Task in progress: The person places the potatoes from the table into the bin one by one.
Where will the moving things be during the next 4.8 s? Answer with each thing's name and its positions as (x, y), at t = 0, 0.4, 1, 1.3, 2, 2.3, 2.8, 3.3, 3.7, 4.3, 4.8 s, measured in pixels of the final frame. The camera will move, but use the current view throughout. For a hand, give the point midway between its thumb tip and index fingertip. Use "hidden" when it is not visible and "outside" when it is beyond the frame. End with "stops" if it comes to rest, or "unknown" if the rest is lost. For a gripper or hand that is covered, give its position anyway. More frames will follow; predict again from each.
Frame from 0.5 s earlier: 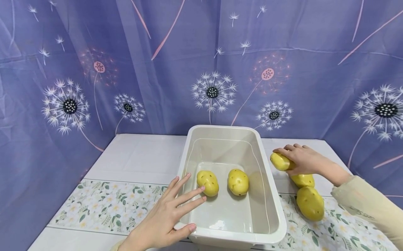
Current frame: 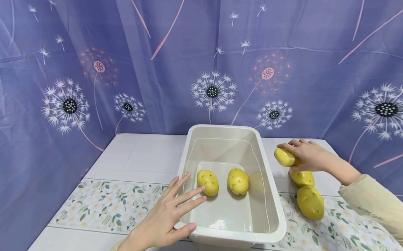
yellow potato: (286, 157) (288, 155) (286, 154) (285, 155) (280, 154) (279, 153) (278, 151) (274, 150) (270, 149) (263, 150) (256, 151)
right hand: (287, 158) (290, 156) (288, 155) (285, 156) (281, 155) (280, 155) (278, 152) (274, 150) (270, 150) (263, 151) (256, 152)

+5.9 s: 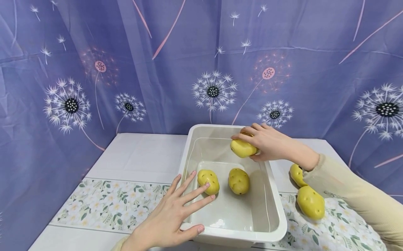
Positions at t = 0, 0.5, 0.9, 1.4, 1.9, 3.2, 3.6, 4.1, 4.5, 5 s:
yellow potato: (244, 147) (238, 145) (235, 143) (231, 140) (228, 137) (226, 134) (226, 196) stops
right hand: (244, 148) (239, 147) (235, 144) (231, 142) (228, 138) (226, 136) (227, 136) (229, 138) (233, 140) (238, 143)

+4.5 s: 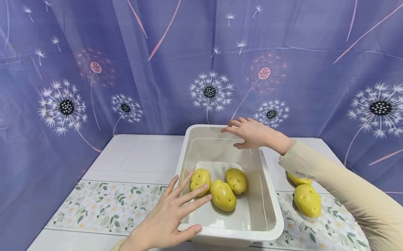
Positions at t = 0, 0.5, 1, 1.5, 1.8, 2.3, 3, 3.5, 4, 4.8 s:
right hand: (230, 140) (235, 143) (236, 148) (240, 152) (244, 154) (250, 159) (260, 162) (265, 166) (272, 171) (282, 175)

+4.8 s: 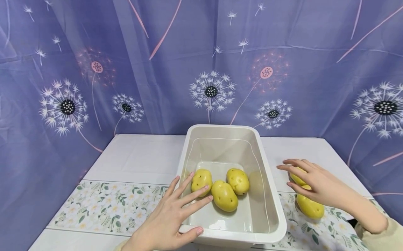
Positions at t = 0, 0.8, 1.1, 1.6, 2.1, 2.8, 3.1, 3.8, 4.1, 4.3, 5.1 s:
right hand: (284, 176) (292, 183) (296, 188) (297, 194) (298, 197) (301, 203) (301, 204) stops

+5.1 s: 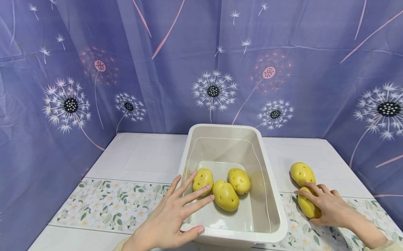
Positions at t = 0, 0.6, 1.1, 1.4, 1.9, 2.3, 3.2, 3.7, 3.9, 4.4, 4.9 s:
yellow potato: (310, 203) (310, 202) (310, 200) (309, 197) (307, 193) (307, 190) (304, 182) (302, 175) (299, 173) (296, 167) (293, 163)
right hand: (304, 206) (304, 206) (305, 205) (305, 202) (303, 197) (303, 194) (300, 186) (297, 179) (295, 177) (287, 171) (288, 166)

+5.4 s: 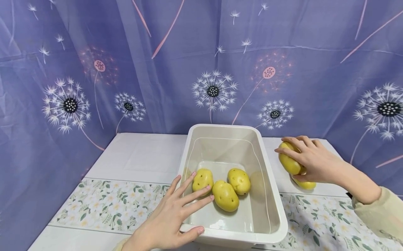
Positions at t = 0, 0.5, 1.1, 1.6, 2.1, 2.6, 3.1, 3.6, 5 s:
yellow potato: (291, 159) (289, 157) (279, 155) (274, 150) (269, 149) (261, 145) (256, 143) (248, 140) (232, 138)
right hand: (287, 163) (285, 162) (274, 161) (270, 157) (264, 156) (257, 152) (252, 150) (245, 148) (230, 146)

